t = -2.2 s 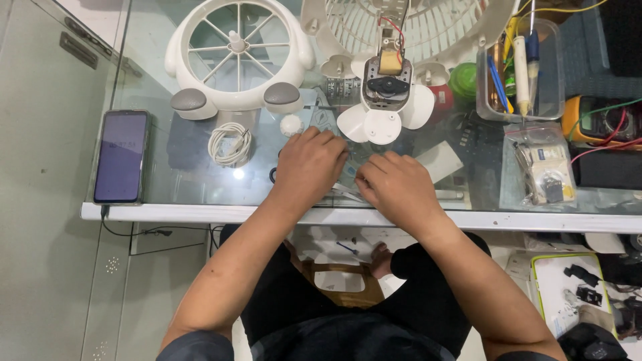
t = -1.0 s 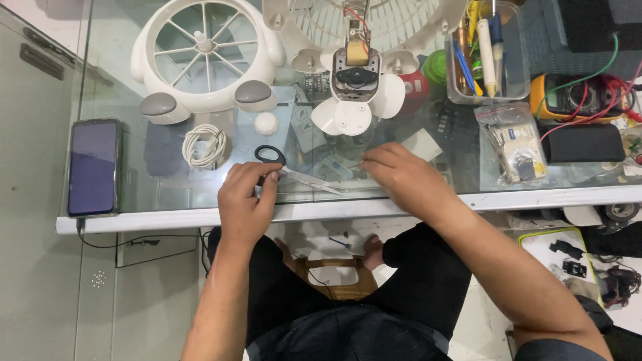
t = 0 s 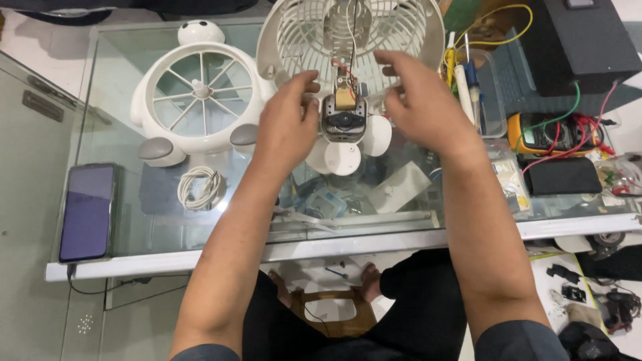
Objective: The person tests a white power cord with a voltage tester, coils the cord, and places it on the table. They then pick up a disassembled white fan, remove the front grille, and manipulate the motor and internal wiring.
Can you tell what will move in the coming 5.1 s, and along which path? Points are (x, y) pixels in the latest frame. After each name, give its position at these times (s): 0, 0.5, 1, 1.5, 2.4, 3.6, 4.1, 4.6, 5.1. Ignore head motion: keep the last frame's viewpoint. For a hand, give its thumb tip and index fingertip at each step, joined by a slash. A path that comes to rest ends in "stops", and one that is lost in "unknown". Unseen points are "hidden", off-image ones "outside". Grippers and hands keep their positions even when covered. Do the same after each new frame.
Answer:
fan motor with white blades: (345, 125) (346, 126) (353, 140) (353, 138) (355, 131) (354, 141) stops
left hand: (310, 103)/(316, 73) (329, 112)/(328, 91) (318, 101)/(312, 77) (328, 90)/(330, 87) (342, 100)/(346, 80) (329, 101)/(334, 77) (359, 171)/(371, 169) (359, 123)/(370, 106) (348, 103)/(348, 75)
right hand: (391, 92)/(376, 53) (356, 118)/(352, 72) (357, 105)/(356, 97) (373, 95)/(367, 95) (376, 76)/(369, 72) (365, 96)/(361, 65) (373, 91)/(354, 84) (367, 92)/(351, 87) (358, 87)/(349, 75)

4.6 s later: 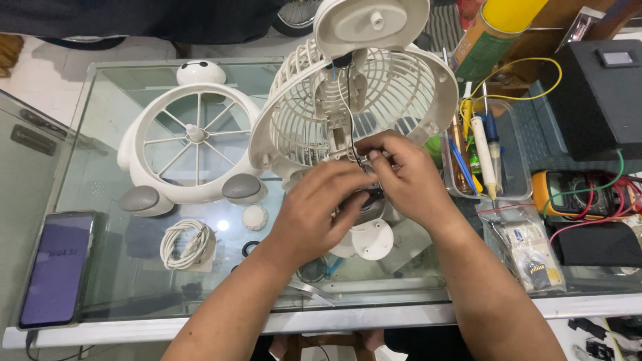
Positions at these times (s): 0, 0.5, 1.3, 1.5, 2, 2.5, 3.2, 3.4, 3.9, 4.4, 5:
black-handled scissors: (287, 281) (287, 281) (287, 281) (287, 281) (287, 281) (287, 281) (287, 281) (287, 281) (273, 269) (271, 287) (310, 186)
left hand: (365, 192)/(378, 177) (352, 164)/(353, 133) (350, 168)/(349, 130) (344, 163)/(340, 125) (342, 162)/(337, 119) (343, 161)/(330, 117) (332, 168)/(349, 146) (280, 202)/(299, 163) (235, 290)/(259, 264) (234, 308)/(257, 279) (321, 231)/(313, 210)
right hand: (375, 149)/(357, 143) (364, 143)/(355, 129) (357, 139)/(360, 139) (351, 143)/(346, 132) (357, 152)/(342, 140) (354, 153)/(346, 139) (354, 156)/(347, 142) (354, 158)/(346, 138) (354, 154)/(352, 142) (354, 141)/(349, 134) (357, 147)/(350, 134)

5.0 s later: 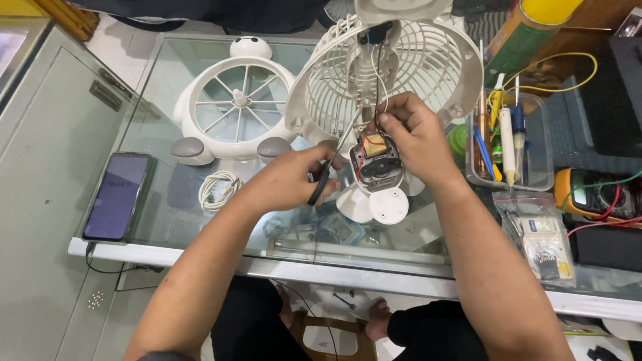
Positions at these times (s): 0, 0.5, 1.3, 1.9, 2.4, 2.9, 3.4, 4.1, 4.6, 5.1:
black-handled scissors: (336, 153) (354, 130) (361, 120) (362, 117) (354, 137) (372, 121) (342, 162) (299, 219) stops
left hand: (341, 189)/(336, 172) (354, 160)/(343, 146) (348, 147)/(345, 139) (338, 144)/(331, 152) (342, 173)/(320, 180) (366, 143)/(345, 146) (343, 208)/(307, 199) (264, 221)/(270, 204) (343, 190)/(344, 142) (385, 201)/(364, 129)
right hand: (383, 119)/(379, 107) (386, 112)/(383, 103) (381, 116)/(374, 115) (380, 115)/(372, 116) (372, 124)/(378, 115) (378, 118)/(375, 108) (385, 115)/(384, 112) (382, 123)/(382, 121) (383, 125)/(383, 135) (384, 129)/(390, 139)

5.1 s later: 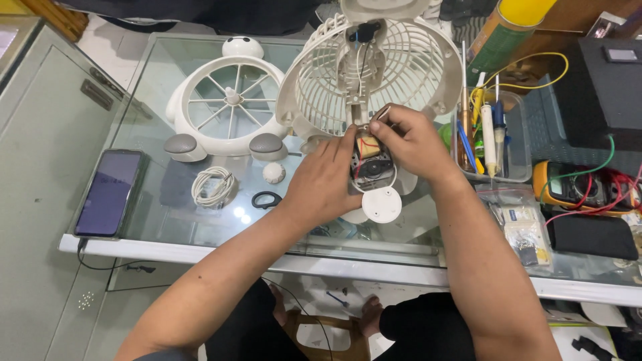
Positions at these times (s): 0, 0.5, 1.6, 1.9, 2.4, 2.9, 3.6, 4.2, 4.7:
white fan housing with rear grille: (369, 75) (369, 75) (369, 75) (375, 80) (378, 83) (366, 87) (359, 90) (350, 89) (361, 85)
fan motor with white blades: (372, 168) (365, 215) (402, 209) stops
left hand: (372, 193)/(352, 123) (369, 251)/(352, 180) (315, 96)/(279, 40) (296, 83)/(300, 56) (288, 81)/(289, 52) (297, 86)/(276, 45) (347, 54)/(361, 29) (349, 47)/(352, 32) (346, 69)/(358, 60)
right hand: (372, 124)/(378, 134) (430, 91)/(390, 121) (475, 89)/(480, 68) (455, 85)/(451, 73) (469, 74)/(465, 59) (445, 86)/(449, 84) (441, 92)/(442, 84) (431, 94)/(433, 88) (443, 89)/(446, 83)

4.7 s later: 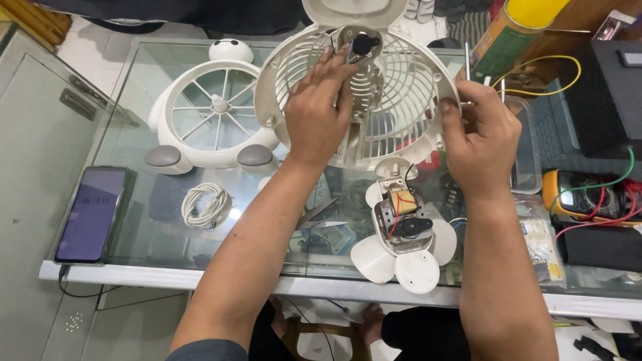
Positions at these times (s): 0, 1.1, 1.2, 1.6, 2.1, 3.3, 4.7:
white fan housing with rear grille: (359, 95) (339, 96) (338, 99) (367, 50) (381, 93) (376, 127) (377, 129)
left hand: (344, 79)/(356, 71) (344, 56)/(345, 35) (347, 53)/(346, 38) (364, 36)/(365, 27) (396, 94)/(400, 86) (410, 119)/(419, 96) (418, 121)/(411, 104)
right hand: (449, 101)/(452, 95) (430, 119)/(432, 108) (423, 123)/(427, 108) (442, 175)/(459, 101) (447, 108)/(459, 81) (429, 109)/(436, 104) (441, 108)/(442, 99)

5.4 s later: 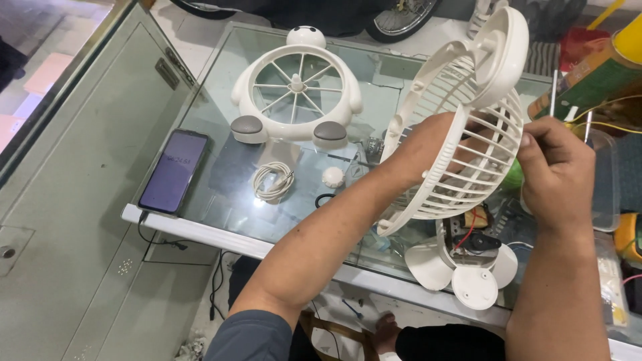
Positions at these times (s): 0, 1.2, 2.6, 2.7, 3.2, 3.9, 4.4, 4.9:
white fan housing with rear grille: (456, 140) (453, 141) (450, 150) (449, 150) (446, 154) (448, 162) (450, 158) (447, 157)
left hand: (501, 153)/(490, 146) (509, 160)/(494, 167) (498, 153)/(478, 157) (494, 150)/(475, 154) (480, 152)/(457, 142) (474, 143)/(470, 143) (472, 130)/(487, 134) (468, 130)/(482, 126)
right hand: (521, 133)/(515, 140) (511, 147)/(515, 134) (516, 142)/(508, 132) (508, 149)/(504, 133) (505, 149)/(491, 141) (514, 143)/(501, 141) (520, 153)/(507, 142) (512, 145)/(501, 126)

